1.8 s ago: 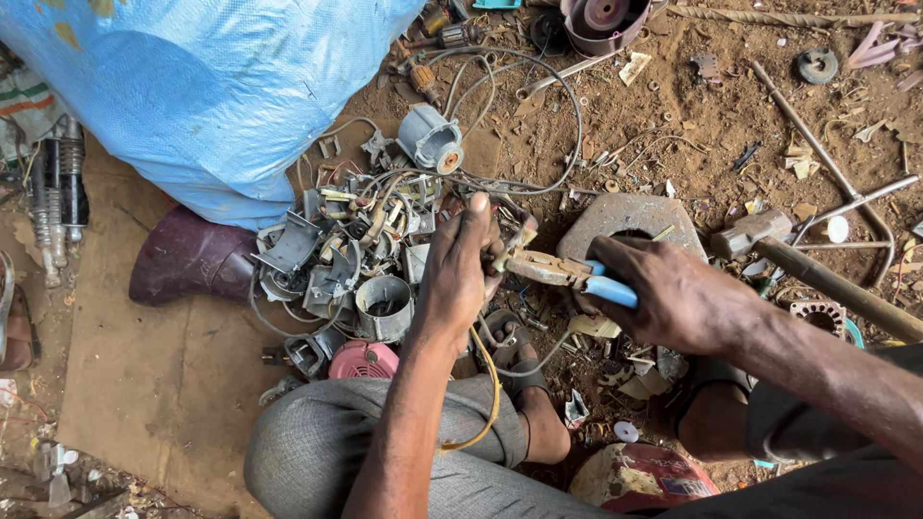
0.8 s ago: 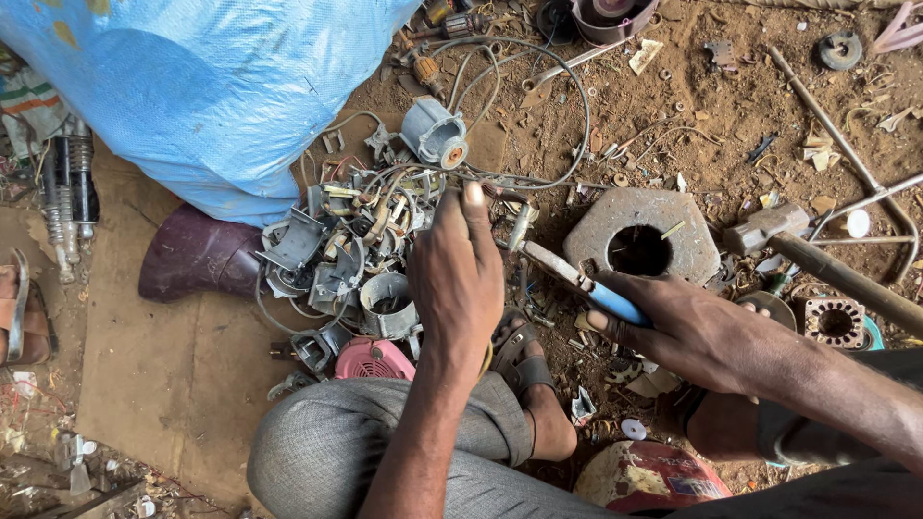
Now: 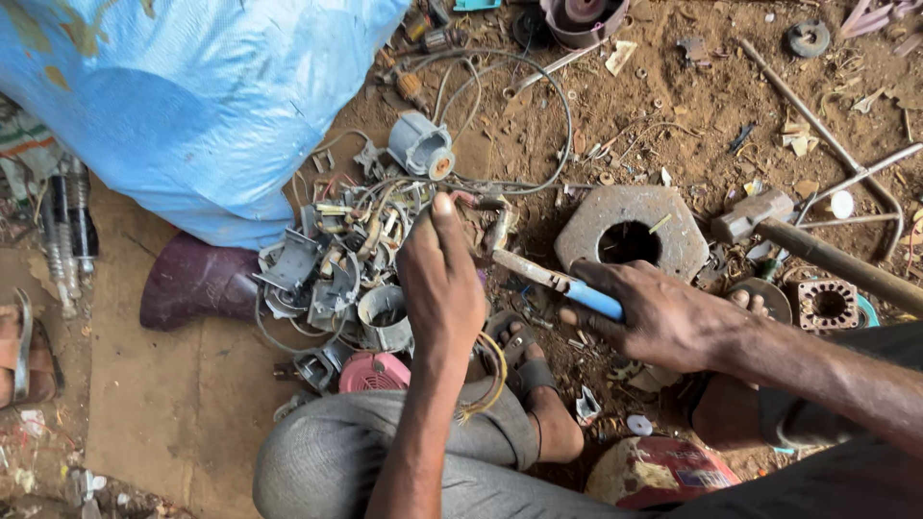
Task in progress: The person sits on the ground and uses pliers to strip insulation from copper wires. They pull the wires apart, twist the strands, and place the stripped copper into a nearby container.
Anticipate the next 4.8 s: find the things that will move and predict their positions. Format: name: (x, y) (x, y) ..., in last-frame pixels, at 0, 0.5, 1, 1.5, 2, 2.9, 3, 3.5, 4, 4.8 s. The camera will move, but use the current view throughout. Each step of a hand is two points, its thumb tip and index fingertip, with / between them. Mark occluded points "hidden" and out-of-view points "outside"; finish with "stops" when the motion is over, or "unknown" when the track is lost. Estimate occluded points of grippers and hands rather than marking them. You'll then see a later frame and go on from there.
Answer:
blue-handled pliers: (565, 285) (568, 288) (577, 297) (582, 293) (569, 287) (584, 266) (583, 271) (587, 277) (583, 280) (575, 249)
copper wire coil with leads: (487, 226) (493, 247) (486, 238) (518, 234) (503, 225) (479, 225) (486, 225) (499, 230) (504, 234) (493, 236)
left hand: (440, 203)/(464, 224) (456, 215)/(489, 231) (442, 211)/(469, 241) (506, 218)/(482, 215) (495, 209)/(484, 221) (427, 201)/(452, 246) (439, 203)/(460, 248) (461, 204)/(475, 225) (468, 208)/(479, 219) (467, 218)/(499, 252)
right hand: (586, 324)/(585, 263) (611, 284)/(617, 258) (600, 335)/(591, 293) (593, 331)/(604, 317) (564, 327)/(584, 280) (602, 312)/(601, 277) (606, 316)/(598, 266) (597, 319)/(595, 281) (616, 318)/(602, 267) (632, 247)/(625, 216)

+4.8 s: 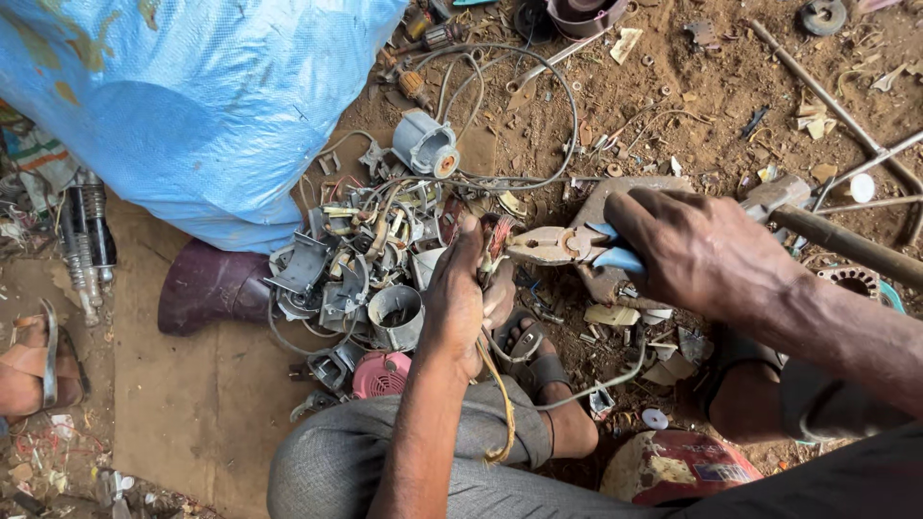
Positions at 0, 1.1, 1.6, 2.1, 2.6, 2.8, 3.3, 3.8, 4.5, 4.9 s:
blue-handled pliers: (580, 247) (596, 273) (591, 275) (594, 282) (601, 301) (599, 303) (597, 286) (598, 289) (583, 254) (623, 272)
left hand: (467, 220)/(500, 253) (462, 215)/(498, 223) (459, 215)/(493, 236) (462, 217)/(496, 248) (469, 226)/(492, 230) (469, 224)/(496, 240) (457, 219)/(493, 243) (467, 219)/(498, 254) (452, 221)/(486, 248) (466, 219)/(489, 262)
right hand: (638, 243)/(630, 211) (599, 320)/(602, 285) (620, 322)/(615, 298) (606, 326)/(605, 285) (588, 339)/(599, 325) (586, 346)/(594, 336) (600, 329)/(590, 280) (604, 335)/(603, 316) (607, 268)/(626, 242) (655, 308)/(663, 293)

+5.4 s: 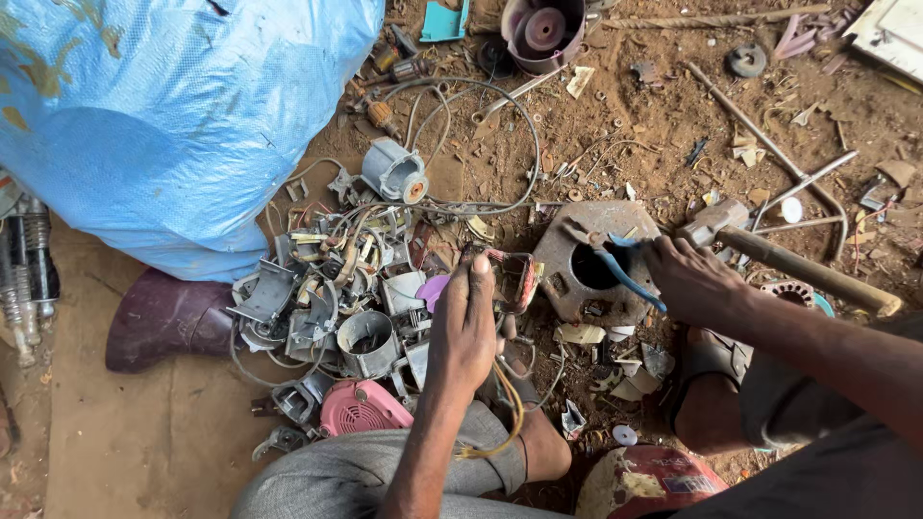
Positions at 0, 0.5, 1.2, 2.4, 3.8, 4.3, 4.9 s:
copper wire coil with leads: (515, 278) (536, 282) (524, 275) (508, 270) (530, 267) (514, 267) (442, 256)
left hand: (480, 260)/(502, 282) (501, 264)/(531, 278) (483, 263)/(517, 297) (490, 274)/(490, 264) (493, 255)/(518, 278) (501, 264)/(495, 242) (429, 243)/(431, 250)
right hand: (658, 282)/(643, 240) (565, 301)/(540, 309) (671, 235)/(632, 201) (598, 337)/(600, 319) (556, 340)/(559, 327) (559, 328)/(560, 302) (607, 353)/(606, 340)

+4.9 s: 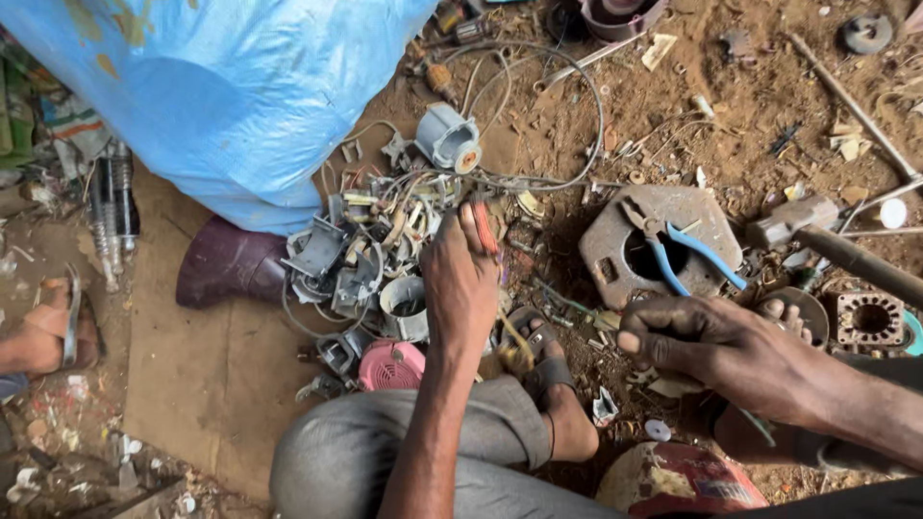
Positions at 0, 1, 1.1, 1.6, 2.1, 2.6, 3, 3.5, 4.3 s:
copper wire coil with leads: (485, 231) (495, 238) (550, 231) (571, 240) (540, 218) (477, 206) (477, 217) (478, 216) (593, 230)
left hand: (473, 216)/(474, 224) (460, 214)/(469, 216) (519, 223)/(531, 219) (539, 223)/(526, 215) (523, 214)/(537, 232) (455, 203)/(463, 217) (454, 209)/(460, 226) (453, 209)/(455, 214) (562, 227)/(579, 239)
right hand: (642, 347)/(643, 335) (754, 278)/(757, 214) (661, 328)/(637, 287) (575, 302)/(579, 273) (587, 328)/(592, 307) (625, 390)/(631, 354) (667, 441)/(624, 392) (671, 458)/(637, 388) (604, 295)/(603, 296)

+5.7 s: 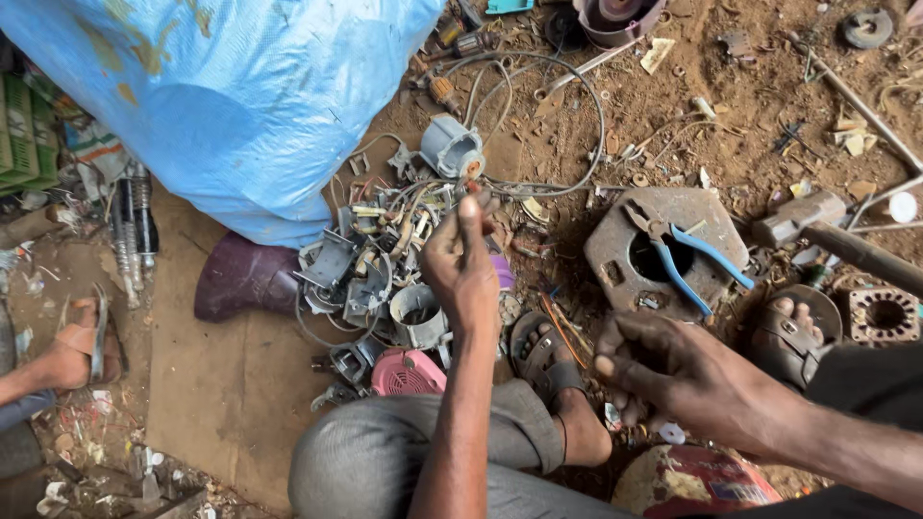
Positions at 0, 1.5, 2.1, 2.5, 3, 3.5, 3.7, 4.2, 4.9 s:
copper wire coil with leads: (479, 205) (477, 207) (423, 235) (435, 227) (404, 212) (425, 214) (429, 217) (415, 193) (391, 223)
left hand: (465, 206)/(479, 195) (453, 213)/(482, 223) (365, 218)/(403, 235) (397, 203)/(431, 223) (376, 199)/(397, 213) (357, 192)/(400, 211) (350, 176)/(391, 210) (329, 164)/(381, 182) (308, 167)/(358, 204)
right hand: (601, 372)/(612, 372) (634, 388)/(615, 345) (573, 400)/(572, 420) (586, 404)/(566, 437) (631, 476)/(610, 495) (683, 423)/(665, 347) (579, 372)/(544, 313) (513, 423)/(502, 431) (541, 396)/(545, 360)

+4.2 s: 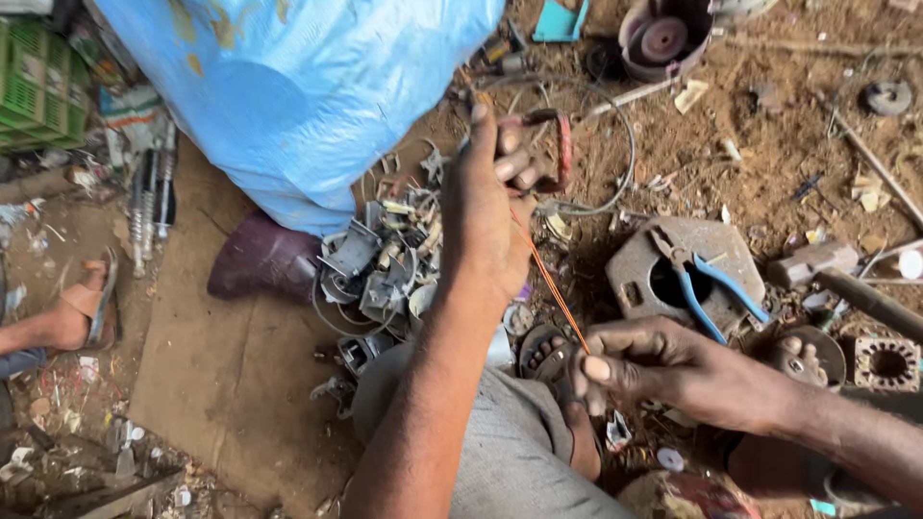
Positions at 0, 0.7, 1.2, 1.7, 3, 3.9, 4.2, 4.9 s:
copper wire coil with leads: (545, 150) (512, 177) (449, 130) (456, 147) (575, 238) (646, 198) (653, 212) (696, 212)
left hand: (477, 110)/(516, 135) (464, 108)/(492, 153) (397, 74)/(427, 133) (414, 97)/(433, 142) (560, 202)/(566, 231) (642, 188)/(637, 211) (684, 215)/(664, 229) (711, 233)/(692, 216)
right hand: (600, 383)/(579, 395) (622, 365)/(623, 335) (616, 364)/(599, 399) (623, 409)/(588, 434) (733, 352)/(734, 327) (733, 283)/(692, 256) (744, 289)/(707, 260) (742, 278)/(723, 253)

